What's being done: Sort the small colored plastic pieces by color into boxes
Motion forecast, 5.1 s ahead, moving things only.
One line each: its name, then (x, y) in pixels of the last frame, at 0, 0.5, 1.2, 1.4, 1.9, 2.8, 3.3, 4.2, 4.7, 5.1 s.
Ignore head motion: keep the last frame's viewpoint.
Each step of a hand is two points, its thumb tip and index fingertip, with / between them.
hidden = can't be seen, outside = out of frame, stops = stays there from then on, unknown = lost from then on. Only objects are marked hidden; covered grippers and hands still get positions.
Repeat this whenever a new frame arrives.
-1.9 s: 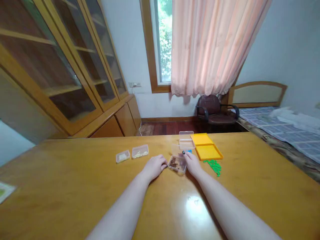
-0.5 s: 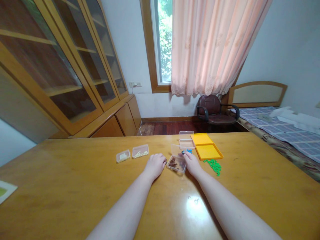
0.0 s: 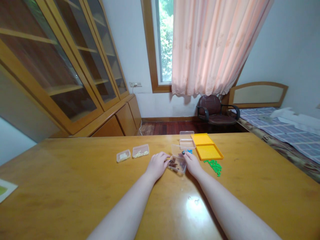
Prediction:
left hand: (169, 161)/(170, 158) (166, 160)/(165, 161) (167, 159)/(168, 158) (161, 157)/(162, 158) (163, 161)/(163, 162) (164, 163)/(163, 163) (163, 162)/(163, 162) (163, 161)/(162, 160) (163, 160)/(163, 160) (168, 162)/(172, 159)

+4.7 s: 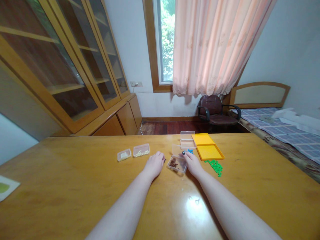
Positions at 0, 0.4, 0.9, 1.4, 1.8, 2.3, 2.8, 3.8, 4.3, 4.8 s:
left hand: (164, 160)/(164, 159) (169, 161)/(172, 158) (166, 159)/(166, 160) (166, 159)/(166, 160) (169, 159)/(171, 155) (162, 162)/(163, 161) stops

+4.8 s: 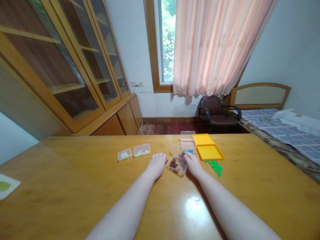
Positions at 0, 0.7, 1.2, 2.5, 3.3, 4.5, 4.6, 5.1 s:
left hand: (166, 159)/(165, 161) (159, 161)/(161, 161) (161, 158)/(161, 159) (159, 160)/(159, 162) (162, 163)/(163, 163) (163, 161)/(162, 162) (164, 164)/(161, 163) (161, 160)/(159, 161)

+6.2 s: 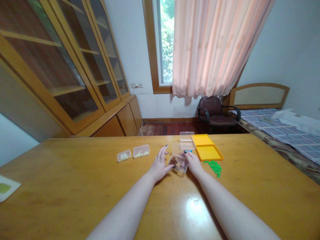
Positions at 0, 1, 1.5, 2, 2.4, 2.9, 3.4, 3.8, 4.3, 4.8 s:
clear hinged box with brown pieces: (178, 163) (174, 159) (173, 158) (172, 160) (172, 159) (167, 154) (141, 148) (143, 147) (144, 147) (141, 148)
left hand: (172, 165)/(167, 147) (171, 168)/(167, 153) (168, 155)/(168, 150) (170, 160)/(171, 155) (170, 159)/(168, 151) (165, 161)/(167, 148) (140, 152)/(143, 144) (141, 152)/(144, 145) (143, 151)/(144, 144) (181, 156)/(183, 149)
right hand: (184, 152)/(180, 155) (183, 153)/(180, 152) (180, 155)/(181, 152) (177, 161)/(178, 154) (177, 160)/(178, 153) (178, 157)/(178, 153) (179, 157)/(179, 153) (179, 158)/(178, 154) (181, 156)/(180, 154) (202, 150)/(200, 144)

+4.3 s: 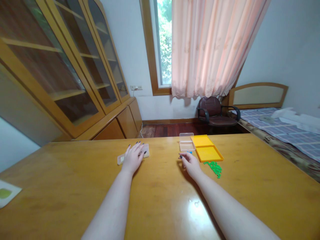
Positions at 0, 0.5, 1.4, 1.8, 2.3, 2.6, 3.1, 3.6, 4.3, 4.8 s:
clear hinged plastic box: (186, 142) (186, 142) (188, 145) (186, 149) (175, 153) (167, 154) (179, 155) (188, 149) (183, 154) (183, 155)
bunch of small blue plastic pieces: (190, 153) (190, 153) (192, 158) (193, 163) (182, 168) (179, 169) (177, 172) (172, 171) (165, 170) (165, 170)
left hand: (143, 153)/(144, 146) (181, 157)/(183, 150) (193, 164)/(196, 157) (188, 167)/(193, 161) (170, 165)/(174, 162) (165, 164)/(167, 164) (178, 163)/(180, 163) (189, 171)/(185, 159) (165, 160)/(166, 154) (175, 168)/(175, 169)
right hand: (181, 157)/(180, 155) (202, 150)/(199, 145) (209, 148)/(204, 146) (201, 149)/(197, 147) (189, 152)/(187, 150) (182, 154)/(178, 152) (184, 153)/(183, 149) (195, 148)/(193, 148) (187, 151)/(185, 152) (187, 151)/(186, 152)

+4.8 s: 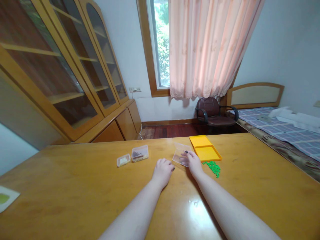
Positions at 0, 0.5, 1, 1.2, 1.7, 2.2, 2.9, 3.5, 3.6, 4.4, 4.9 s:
clear hinged plastic box: (182, 155) (178, 159) (178, 158) (178, 158) (177, 159) stops
left hand: (174, 168)/(174, 170) (170, 160)/(172, 157) (160, 165)/(163, 165) (158, 164)/(160, 163) (160, 163)/(160, 164) (167, 159)/(168, 154) (157, 167)/(158, 166) (163, 161)/(163, 161) (166, 160)/(167, 159) (159, 170)/(160, 168) (159, 170)/(158, 170)
right hand: (186, 152)/(185, 153) (181, 155)/(180, 156) (182, 155)/(181, 155) (182, 155)/(181, 155) (182, 154)/(180, 155) stops

